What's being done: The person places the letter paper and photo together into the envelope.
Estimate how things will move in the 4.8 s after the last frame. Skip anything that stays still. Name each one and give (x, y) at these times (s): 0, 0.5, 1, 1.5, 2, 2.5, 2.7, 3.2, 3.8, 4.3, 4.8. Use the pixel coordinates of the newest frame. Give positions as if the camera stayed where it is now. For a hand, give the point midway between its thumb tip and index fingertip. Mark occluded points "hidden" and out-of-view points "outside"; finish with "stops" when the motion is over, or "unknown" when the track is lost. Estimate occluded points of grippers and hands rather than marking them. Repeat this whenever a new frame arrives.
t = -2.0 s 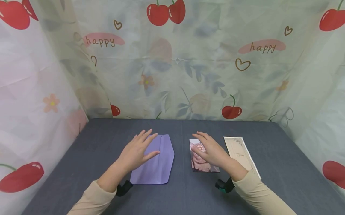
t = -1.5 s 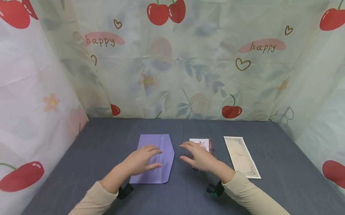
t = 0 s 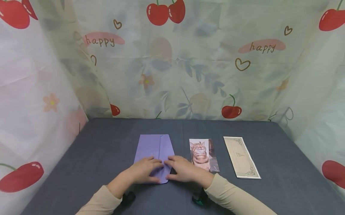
left hand: (162, 171) (161, 171) (157, 172) stops
right hand: (166, 167) (166, 168) (166, 168) (166, 167) (167, 167) (171, 161) (175, 160) (187, 157) (204, 151) (212, 150) (213, 152)

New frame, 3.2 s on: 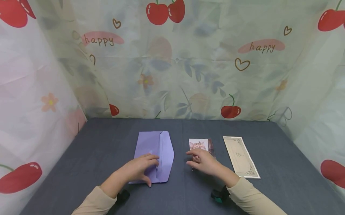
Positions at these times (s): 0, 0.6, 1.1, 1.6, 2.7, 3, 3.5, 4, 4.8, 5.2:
cat photo: (203, 155) (203, 155) (203, 155) (203, 155) (203, 154) (203, 153) (202, 153) (202, 151) (200, 147) (198, 147)
right hand: (187, 157) (204, 151) (212, 150) (213, 152) (212, 154) (212, 153) (213, 151) (212, 149) (211, 145) (209, 144)

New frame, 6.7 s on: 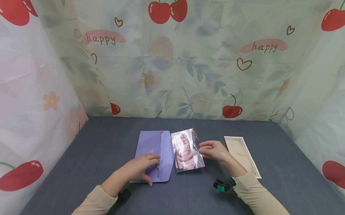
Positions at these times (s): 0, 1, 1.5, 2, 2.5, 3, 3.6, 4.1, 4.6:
cat photo: (187, 150) (182, 152) (178, 152) (176, 153) (173, 154) (171, 154) (168, 154) (165, 154) (164, 154)
right hand: (198, 146) (194, 148) (190, 148) (187, 149) (184, 149) (183, 150) (179, 150) (176, 151) (174, 151)

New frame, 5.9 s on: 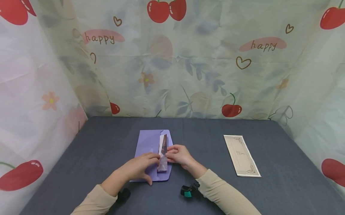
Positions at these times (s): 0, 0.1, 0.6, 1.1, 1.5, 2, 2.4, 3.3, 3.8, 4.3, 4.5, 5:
right hand: (166, 151) (166, 151) (165, 151) (163, 150) (162, 151) (161, 151) (160, 151) (163, 152) (169, 151) (181, 151) (186, 151) (207, 147)

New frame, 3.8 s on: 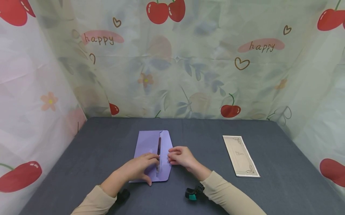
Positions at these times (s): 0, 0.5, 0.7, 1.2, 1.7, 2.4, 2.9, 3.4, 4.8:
right hand: (168, 152) (180, 152) (185, 151) (206, 147) (231, 143) (245, 148) (244, 151) (244, 152) (243, 146)

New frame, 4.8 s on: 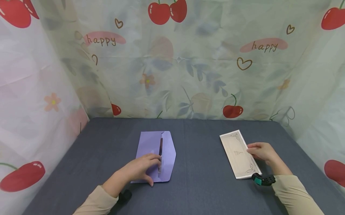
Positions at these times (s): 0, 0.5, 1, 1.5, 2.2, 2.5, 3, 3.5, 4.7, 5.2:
cream letter paper with ornate border: (239, 153) (237, 152) (235, 150) (231, 149) (227, 148) (225, 148) (222, 147) (219, 148) (209, 147) (206, 148)
right hand: (245, 147) (243, 145) (240, 143) (237, 142) (232, 140) (230, 140) (227, 139) (224, 139) (215, 139) (211, 138)

